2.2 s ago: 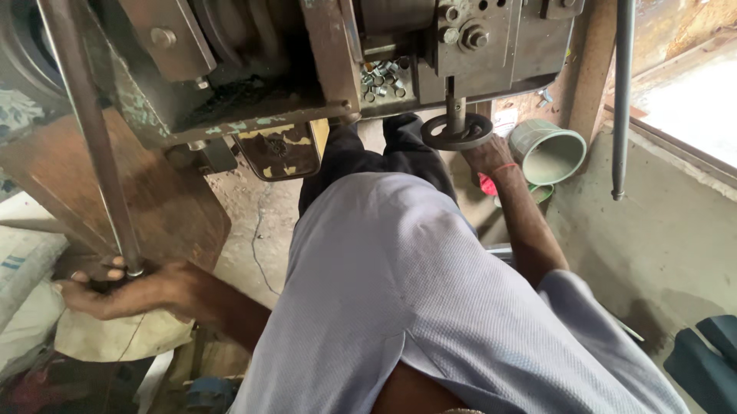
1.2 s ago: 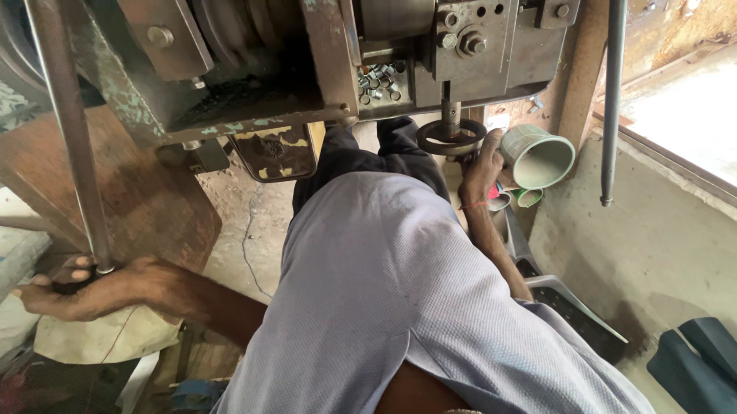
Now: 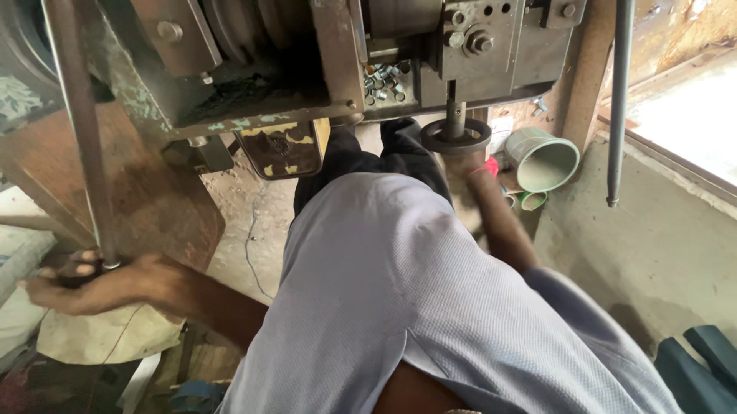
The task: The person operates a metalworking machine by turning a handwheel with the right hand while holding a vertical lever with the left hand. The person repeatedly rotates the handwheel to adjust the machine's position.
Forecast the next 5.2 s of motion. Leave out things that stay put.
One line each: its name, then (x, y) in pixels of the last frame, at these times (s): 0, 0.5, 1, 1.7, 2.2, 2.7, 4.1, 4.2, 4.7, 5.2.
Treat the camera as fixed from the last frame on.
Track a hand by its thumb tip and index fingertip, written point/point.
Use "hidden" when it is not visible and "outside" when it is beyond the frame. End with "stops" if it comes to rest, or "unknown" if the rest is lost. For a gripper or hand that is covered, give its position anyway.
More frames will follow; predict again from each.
long steel lever with black knob: (84, 130) (76, 126) (76, 126) (66, 112) (67, 111) (66, 114) (77, 123) (81, 120) (65, 117) (68, 115)
left hand: (31, 291)/(58, 274) (29, 294)/(51, 274) (30, 293)/(53, 273) (20, 281)/(47, 268) (10, 285)/(45, 269) (20, 289)/(47, 266) (43, 287)/(54, 271) (49, 288)/(52, 270) (21, 290)/(47, 271) (20, 284)/(45, 267)
right hand: (437, 142)/(429, 135) (431, 146)/(426, 161) (507, 127)/(468, 134) (440, 161)/(437, 168) (422, 153)/(422, 151) (461, 136)/(444, 153) (423, 138)/(422, 129) (444, 137)/(443, 127) (435, 132)/(435, 129) (500, 129)/(464, 131)

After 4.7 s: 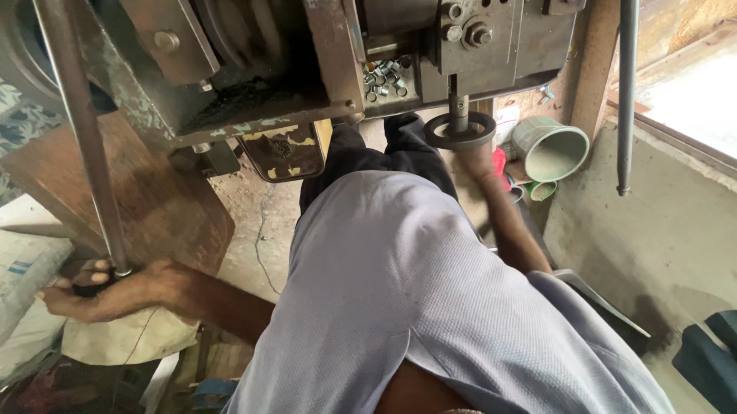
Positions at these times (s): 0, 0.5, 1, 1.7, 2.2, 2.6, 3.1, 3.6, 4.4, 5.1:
left hand: (51, 301)/(75, 282) (51, 295)/(73, 278) (62, 298)/(78, 276) (70, 293)/(82, 276) (45, 300)/(75, 282) (47, 301)/(77, 279) (58, 295)/(77, 276) (55, 295)/(78, 278) (46, 303)/(74, 280) (56, 303)/(76, 279)
right hand: (446, 131)/(445, 128) (512, 127)/(476, 129) (443, 144)/(443, 144) (464, 137)/(460, 128) (436, 140)/(439, 131) (503, 125)/(466, 132) (484, 134)/(463, 152) (454, 160)/(452, 168) (434, 139)/(433, 134) (514, 127)/(476, 142)

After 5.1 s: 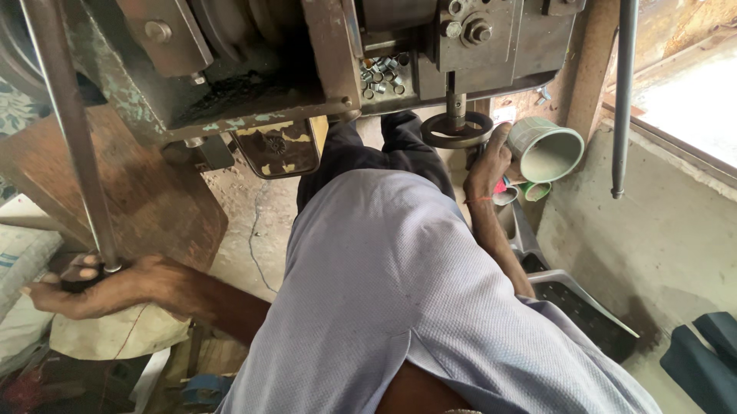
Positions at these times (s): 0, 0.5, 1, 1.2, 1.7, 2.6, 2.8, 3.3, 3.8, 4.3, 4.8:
right hand: (510, 127)/(472, 142) (475, 141)/(472, 146) (437, 131)/(440, 129) (460, 153)/(454, 156) (490, 131)/(461, 140) (451, 127)/(457, 129) (462, 163)/(455, 162) (425, 155)/(423, 150) (460, 139)/(446, 159) (509, 124)/(472, 131) (456, 131)/(456, 128)

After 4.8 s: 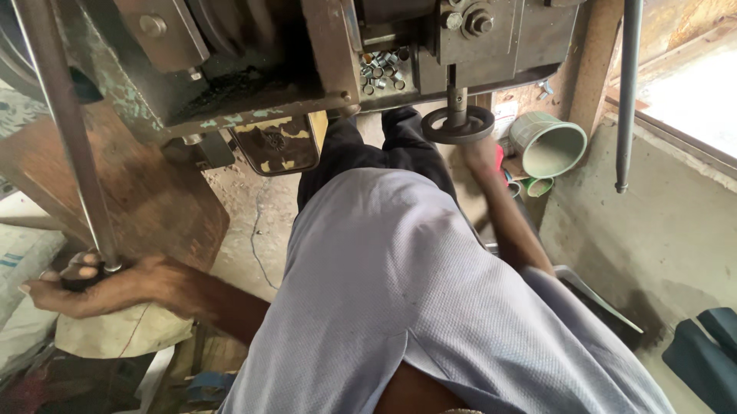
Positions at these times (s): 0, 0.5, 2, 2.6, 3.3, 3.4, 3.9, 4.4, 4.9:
long steel lever with black knob: (73, 130) (81, 128) (85, 126) (75, 118) (64, 106) (65, 106) (69, 107) (63, 110) (74, 109)
left hand: (43, 294)/(60, 275) (49, 292)/(66, 273) (42, 285)/(63, 271) (62, 291)/(83, 278) (27, 282)/(55, 267) (26, 285)/(57, 268) (26, 287)/(57, 267) (22, 287)/(60, 276) (47, 284)/(63, 268)
right hand: (458, 127)/(457, 123) (452, 131)/(450, 129) (438, 138)/(439, 134) (447, 124)/(445, 119) (436, 140)/(432, 151) (474, 122)/(458, 145) (509, 118)/(474, 128) (461, 128)/(461, 133) (448, 128)/(450, 123)

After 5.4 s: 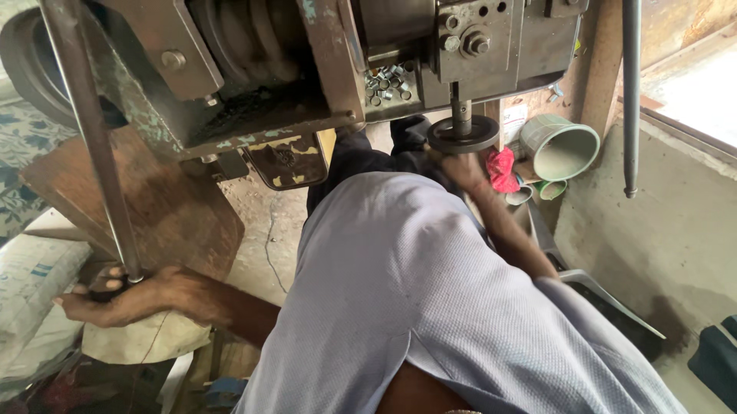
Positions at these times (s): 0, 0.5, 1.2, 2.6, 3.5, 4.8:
right hand: (426, 148)/(431, 139) (515, 129)/(479, 135) (483, 140)/(479, 143) (514, 127)/(477, 133) (450, 163)/(453, 173) (511, 127)/(475, 131)

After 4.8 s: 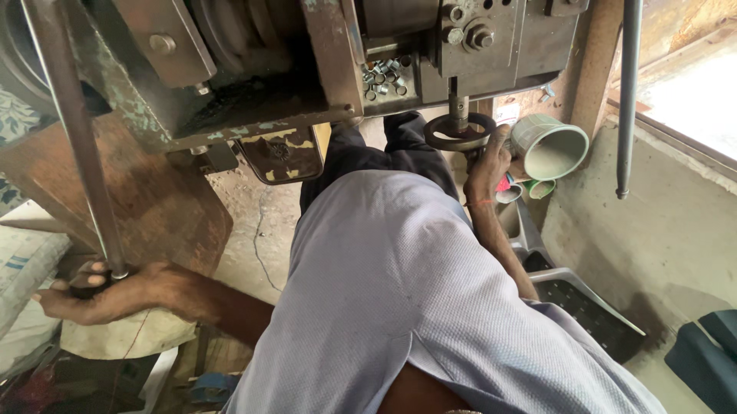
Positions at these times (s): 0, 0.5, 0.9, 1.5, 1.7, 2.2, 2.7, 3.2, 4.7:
left hand: (47, 305)/(69, 283) (50, 303)/(73, 283) (47, 298)/(74, 281) (46, 299)/(71, 280) (46, 304)/(68, 279) (52, 307)/(70, 282) (49, 301)/(72, 283) (64, 298)/(74, 281) (55, 302)/(65, 279)
right hand: (509, 128)/(472, 131) (429, 145)/(427, 149) (436, 162)/(436, 163) (477, 149)/(468, 143) (421, 149)/(428, 142) (516, 126)/(478, 133) (457, 134)/(454, 134) (452, 135)/(452, 130) (427, 146)/(434, 143)

